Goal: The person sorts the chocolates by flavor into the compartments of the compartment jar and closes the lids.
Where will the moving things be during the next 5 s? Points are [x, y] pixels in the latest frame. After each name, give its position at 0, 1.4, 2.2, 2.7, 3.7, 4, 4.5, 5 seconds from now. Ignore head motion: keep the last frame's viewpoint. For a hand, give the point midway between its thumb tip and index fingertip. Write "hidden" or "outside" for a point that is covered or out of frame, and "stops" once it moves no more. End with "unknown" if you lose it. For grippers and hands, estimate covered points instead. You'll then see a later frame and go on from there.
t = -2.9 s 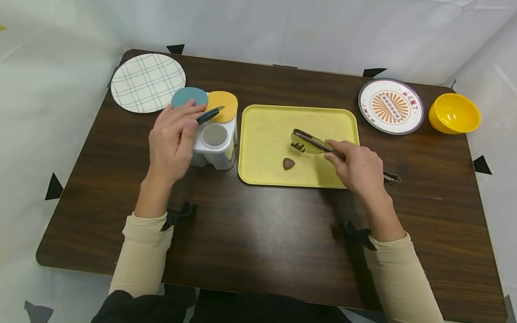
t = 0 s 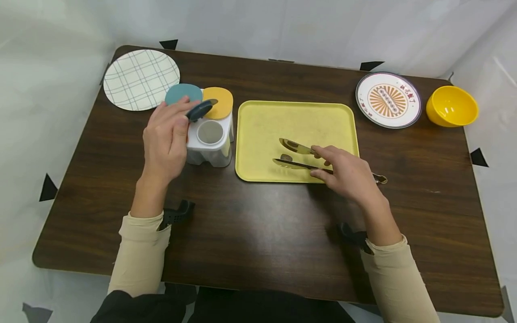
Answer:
metal tongs: [329, 165] [322, 148] [261, 128] [258, 128] [283, 134] [330, 127] [396, 162] [403, 173]
heart-shaped brown chocolate: [286, 159] [273, 140] [210, 130] [207, 128] hidden hidden hidden hidden
left hand: [199, 116] [199, 121] [196, 126] [196, 127] [195, 131] [194, 131] unknown
right hand: [310, 161] [304, 146] [248, 131] [244, 130] [273, 132] [318, 123] [387, 149] [397, 160]

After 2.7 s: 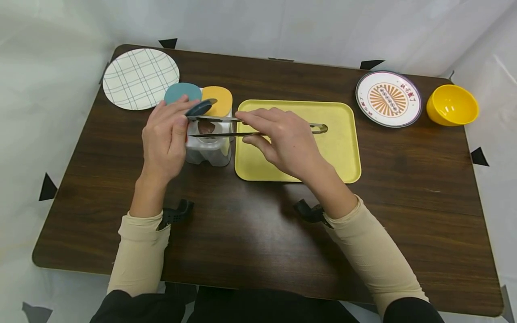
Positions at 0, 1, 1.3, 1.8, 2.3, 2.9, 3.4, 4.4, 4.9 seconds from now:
metal tongs: [257, 127] [282, 133] [330, 127] [396, 161] [403, 172] stops
dark blue jar lid: [200, 108] [201, 110] [201, 110] [201, 110] [201, 111] [201, 111] [205, 125] [209, 132] [208, 132]
right hand: [243, 130] [273, 131] [317, 122] [387, 148] [397, 159] [403, 157] [361, 133] [218, 144] [218, 142]

